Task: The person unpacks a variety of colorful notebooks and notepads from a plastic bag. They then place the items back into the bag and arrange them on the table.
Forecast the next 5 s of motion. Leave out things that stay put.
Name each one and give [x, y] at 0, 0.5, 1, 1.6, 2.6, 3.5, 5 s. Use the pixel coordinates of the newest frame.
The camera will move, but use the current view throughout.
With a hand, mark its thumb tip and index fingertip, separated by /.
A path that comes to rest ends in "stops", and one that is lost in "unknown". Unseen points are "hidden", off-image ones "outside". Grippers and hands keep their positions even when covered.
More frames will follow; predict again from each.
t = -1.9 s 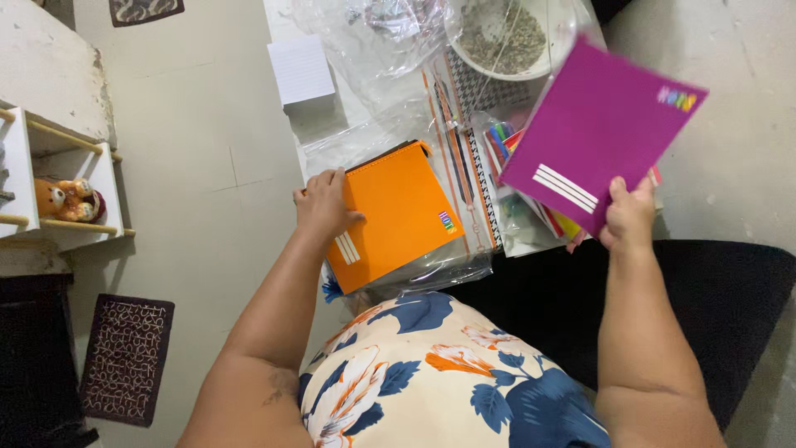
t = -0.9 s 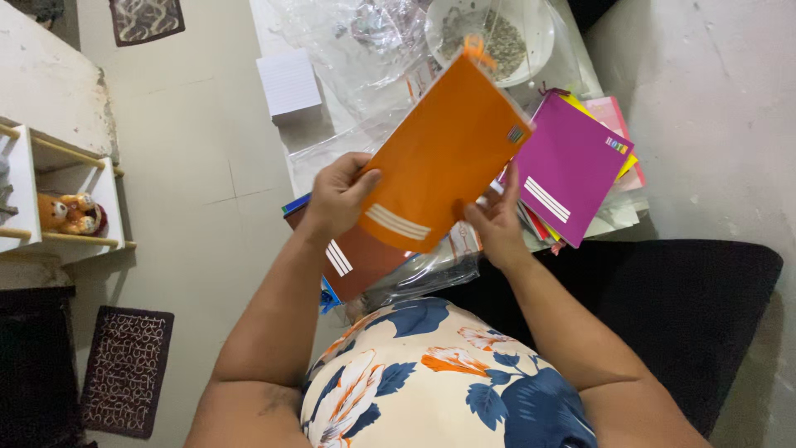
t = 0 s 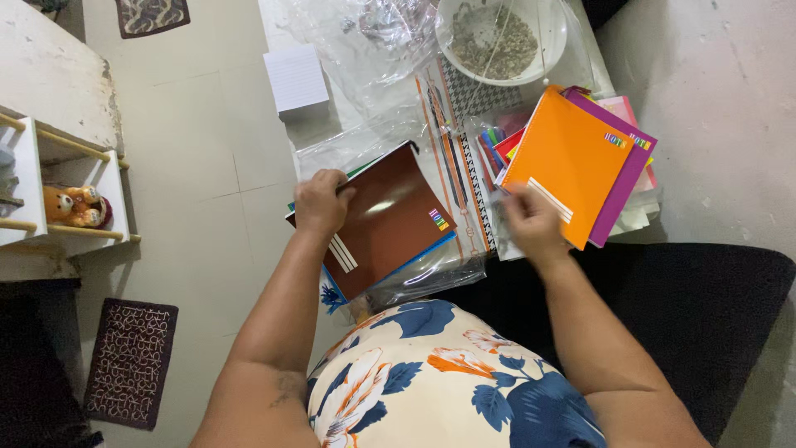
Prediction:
brown notebook: [379, 221] [480, 127] [585, 170] [574, 149] [574, 149] hidden hidden
light blue notebook: [420, 255] [420, 255] [383, 224] [396, 246] [608, 138] hidden [622, 86]
dark blue notebook: hidden hidden hidden [376, 185] [562, 173] hidden hidden
green notebook: [363, 167] [363, 167] [363, 167] [363, 167] [380, 224] [606, 134] [602, 150]
left hand: [353, 194]/[344, 181] [401, 151]/[405, 140] [370, 234]/[346, 177] [356, 229]/[313, 189] [331, 225]/[329, 216] [362, 188]/[345, 170] [313, 225]/[312, 220]
right hand: [507, 202]/[507, 195] [512, 183]/[519, 162] [606, 207]/[629, 200] [434, 231]/[460, 194] [604, 204]/[590, 193] [636, 186]/[654, 167] [387, 52]/[394, 55]

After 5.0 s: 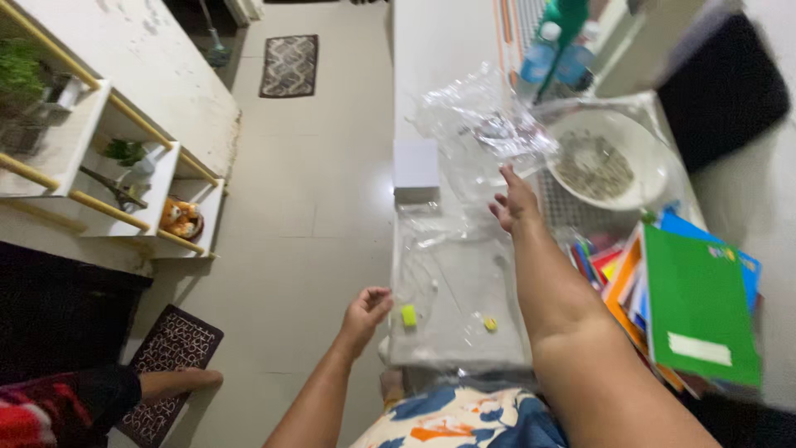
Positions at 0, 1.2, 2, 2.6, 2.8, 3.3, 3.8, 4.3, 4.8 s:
clear plastic bag with handle: [458, 299] [458, 299] [458, 299] [458, 299] [458, 299] [458, 299] [458, 299] [459, 313] [469, 317]
crumpled clear plastic wrapper: [483, 137] [558, 212] [491, 291] [487, 301] [494, 311] [566, 325] [607, 300] [611, 186] [508, 120]
left hand: [389, 301]/[387, 295] [416, 292]/[414, 286] [439, 377]/[424, 342] [427, 353]/[447, 331] [436, 353]/[454, 324] [529, 425]/[564, 362] [459, 334]/[458, 296] [416, 322]/[384, 286] [397, 309]/[393, 294]
right hand: [504, 167]/[507, 168] [736, 233]/[732, 220] [505, 325]/[500, 305] [513, 355]/[497, 331] [511, 397]/[517, 364] [568, 402]/[585, 347] [624, 364]/[624, 345] [633, 206]/[662, 196] [554, 134]/[562, 142]

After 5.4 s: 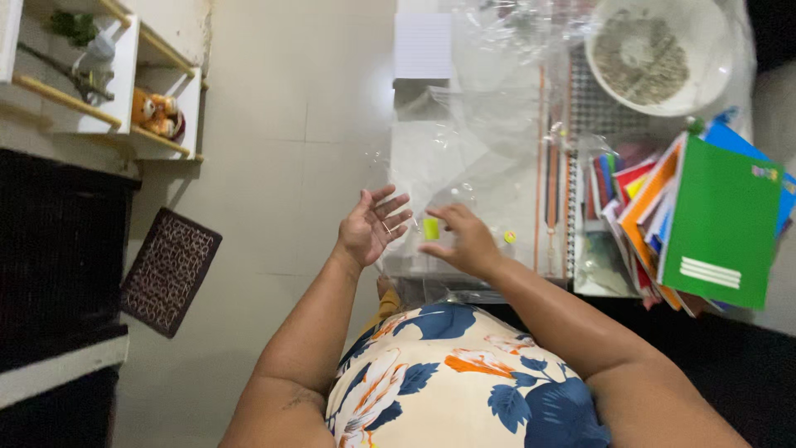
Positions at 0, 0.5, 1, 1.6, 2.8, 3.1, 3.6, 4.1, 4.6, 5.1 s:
clear plastic bag with handle: [463, 212] [454, 218] [451, 209] [451, 213] [453, 209] [460, 204] [460, 205] [455, 198] [460, 202] [627, 267]
small neon yellow sharpener: [432, 228] hidden hidden [526, 246] [488, 251] [497, 249] hidden hidden hidden hidden
small round smiley eraser: [509, 238] [509, 238] [509, 238] [504, 252] [441, 257] [441, 257] [448, 260] [469, 258] [507, 255] hidden
left hand: [363, 191]/[392, 190] [380, 226]/[379, 204] [443, 251]/[437, 235] [485, 263]/[504, 247] [435, 238]/[423, 228] [391, 238]/[384, 209] [382, 241]/[375, 212] [379, 240]/[375, 213] [358, 228]/[373, 150] [607, 320]/[723, 267]
right hand: [424, 248]/[429, 212] [506, 245]/[509, 227] [500, 258]/[512, 237] [513, 259]/[516, 239] [468, 248]/[465, 244] [478, 251]/[477, 237] [452, 267]/[454, 257] [400, 268]/[391, 262] [525, 252]/[518, 243] [542, 294]/[542, 243]

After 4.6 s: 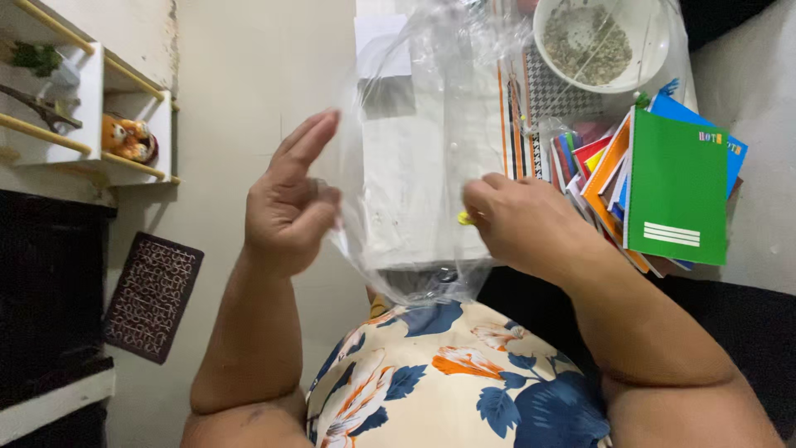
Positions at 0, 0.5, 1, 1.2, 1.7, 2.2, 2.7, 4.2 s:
light blue notebook: [699, 121] [699, 121] [699, 121] [699, 121] [699, 121] [699, 121] [699, 121] [677, 193]
green notebook: [678, 187] [678, 187] [678, 187] [678, 187] [678, 187] [678, 187] [672, 201] [476, 139]
clear plastic bag with handle: [417, 174] [571, 215] [534, 232] [538, 228] [541, 223] [480, 208] [488, 202] [510, 200]
left hand: [324, 205]/[329, 128] [552, 256]/[631, 185] [547, 276]/[626, 231] [537, 254]/[613, 210] [513, 259]/[581, 225] [437, 203]/[481, 131] [471, 206]/[521, 131] [533, 216]/[567, 129]
right hand: [485, 219]/[478, 212] [507, 260]/[502, 212] [456, 263]/[447, 224] [472, 267]/[461, 224] [436, 273]/[425, 250] [669, 230]/[712, 219] [698, 238]/[702, 228] [669, 242]/[675, 242]

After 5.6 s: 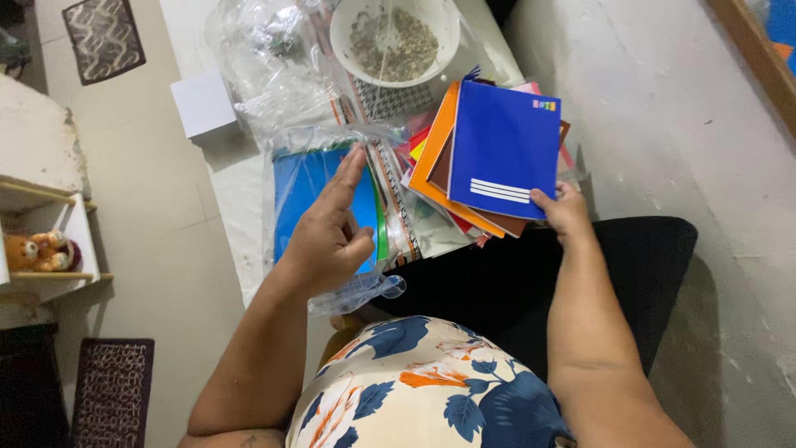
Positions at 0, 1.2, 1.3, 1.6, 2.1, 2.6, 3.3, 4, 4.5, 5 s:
orange notebook: [432, 156] [432, 156] [432, 156] [432, 156] [432, 156] [432, 156] [477, 167] [485, 179] [513, 216] [368, 196]
brown notebook: [444, 171] [444, 171] [444, 171] [491, 162] [523, 183] [398, 200] [309, 228] stops
dark blue notebook: [505, 149] [309, 216] stops
clear plastic bag with handle: [336, 209] [326, 220] [325, 224] [321, 226] [327, 225] stops
left hand: [360, 236]/[359, 153] [398, 242]/[387, 164] [393, 241]/[385, 165] [370, 253]/[373, 176] [373, 261]/[370, 180] [392, 266]/[389, 187] [391, 259]/[387, 183] [375, 252]/[376, 175] [378, 252]/[374, 173] [403, 267]/[404, 182]
right hand: [530, 189]/[544, 181] [381, 251]/[376, 212] [419, 207]/[424, 189] [511, 197]/[549, 185] [575, 208]/[576, 195] [452, 213]/[450, 198] [491, 215]/[538, 189] [518, 226]/[530, 219] [568, 219]/[553, 204] [417, 217]/[416, 186]

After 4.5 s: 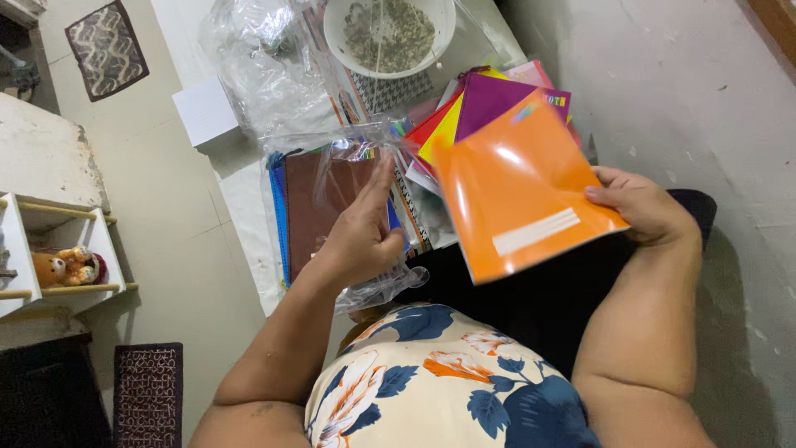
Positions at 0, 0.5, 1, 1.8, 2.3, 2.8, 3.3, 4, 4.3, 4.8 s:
purple notebook: [498, 103] [498, 103] [512, 138] [441, 212] [348, 209] [348, 209] [348, 209] hidden hidden hidden
orange notebook: [529, 187] [377, 177] [280, 194] stops
yellow notebook: [442, 134] [442, 134] [442, 134] [442, 134] [442, 134] [514, 133] [529, 200] [339, 212] stops
red notebook: [425, 129] [425, 129] [425, 129] [425, 129] [425, 129] [425, 129] [425, 129] [425, 129] [462, 128] [480, 111]
clear plastic bag with handle: [338, 212] [343, 210] [341, 213] [350, 214] [347, 213] [357, 213] [358, 212] [352, 214] stops
left hand: [392, 234]/[383, 154] [418, 247]/[414, 161] [408, 243]/[403, 159] [435, 237]/[426, 156] [439, 242]/[433, 161] [433, 243]/[438, 160] [446, 234]/[432, 150] [435, 252]/[435, 167] [437, 255]/[440, 172] [438, 253]/[439, 176]
right hand: [586, 192]/[569, 177] [429, 199]/[426, 168] [542, 168]/[578, 144] [496, 253]/[476, 220] [440, 212]/[441, 192] [529, 184]/[537, 185] [612, 199]/[593, 190] [495, 184]/[502, 199] [498, 184]/[499, 212] [474, 170]/[485, 192]

